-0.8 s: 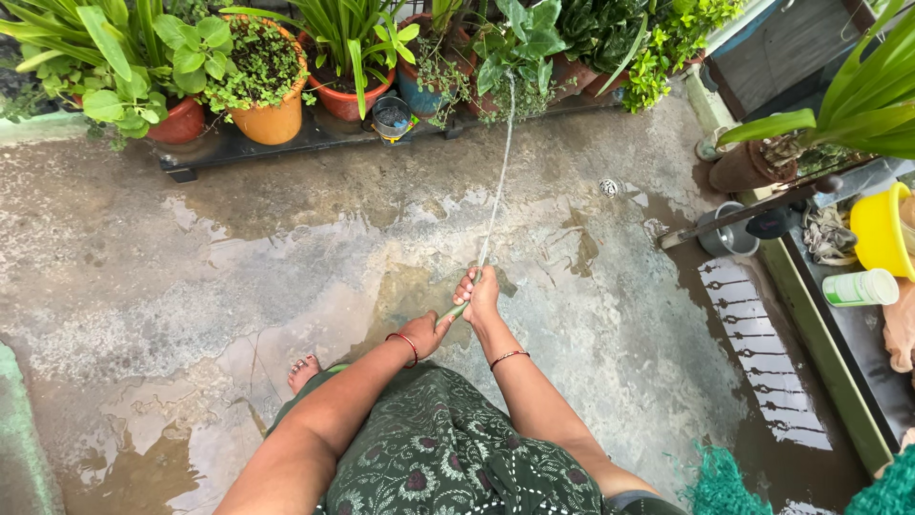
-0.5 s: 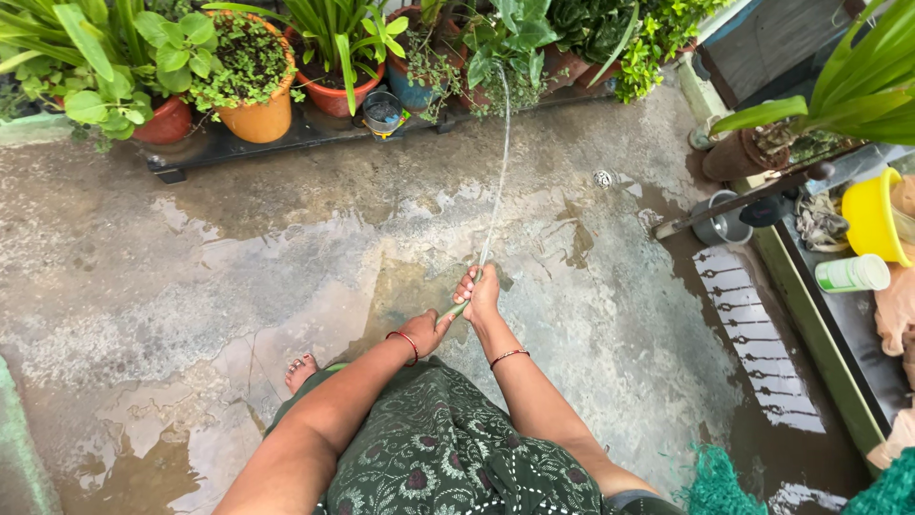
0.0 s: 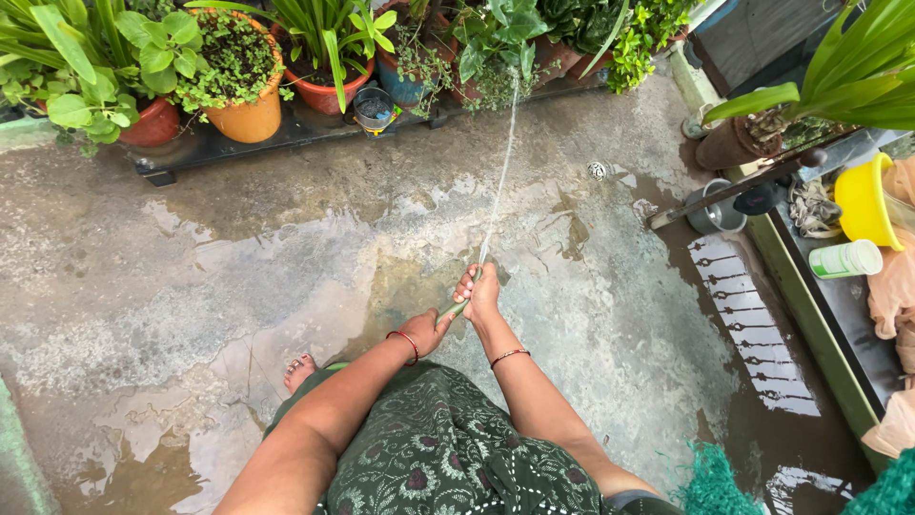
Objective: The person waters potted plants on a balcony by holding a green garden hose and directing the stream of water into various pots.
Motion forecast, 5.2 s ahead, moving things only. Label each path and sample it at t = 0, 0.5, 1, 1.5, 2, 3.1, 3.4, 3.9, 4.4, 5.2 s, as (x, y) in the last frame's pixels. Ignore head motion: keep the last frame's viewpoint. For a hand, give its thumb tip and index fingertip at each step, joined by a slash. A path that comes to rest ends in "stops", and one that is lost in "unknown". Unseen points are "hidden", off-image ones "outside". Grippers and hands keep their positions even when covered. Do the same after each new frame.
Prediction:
green garden hose: (453, 310) (451, 312) (453, 309) (458, 304) (435, 334) (428, 335) (433, 314) (459, 304) (460, 314) (466, 319)
left hand: (452, 317)/(434, 325) (450, 318)/(432, 326) (451, 316)/(433, 324) (455, 312)/(438, 319) (302, 367)/(282, 370) (298, 359)/(278, 356) (424, 327)/(411, 280) (462, 315)/(452, 325) (466, 324)/(452, 334) (472, 330)/(453, 340)
right hand: (482, 264)/(474, 272) (480, 265)/(471, 273) (480, 263)/(471, 271) (484, 256)/(475, 264) (495, 256)/(487, 264) (498, 254)/(490, 262) (487, 243)/(481, 252) (496, 247)/(488, 258) (494, 257)/(485, 267) (503, 264)/(495, 275)

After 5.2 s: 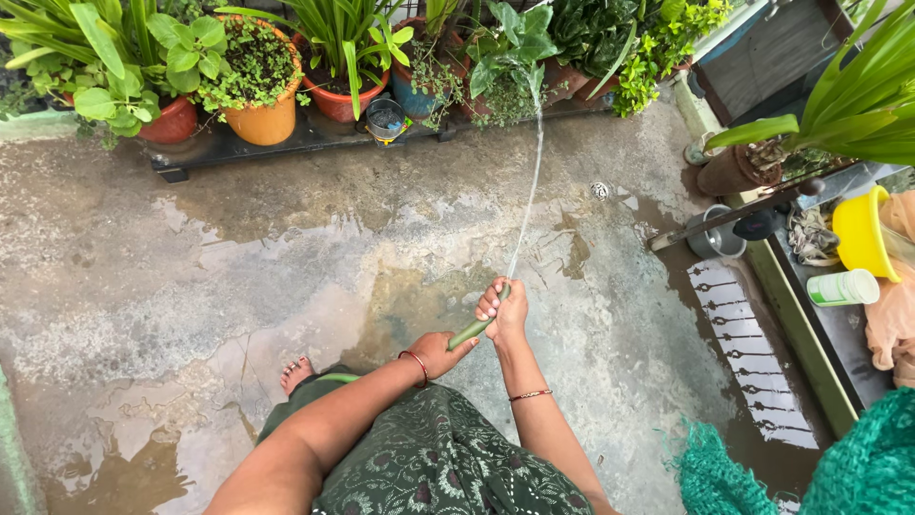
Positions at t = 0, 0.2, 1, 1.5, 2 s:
green garden hose: (469, 332) (470, 333) (467, 330) (467, 329) (446, 332)
left hand: (475, 343)/(455, 353) (477, 345)/(456, 354) (475, 342)/(453, 352) (474, 341)/(452, 351) (454, 340)/(438, 352)
right hand: (508, 279)/(500, 289) (510, 280)/(502, 290) (507, 277)/(499, 286) (505, 276)/(497, 286) (471, 271)/(465, 282)

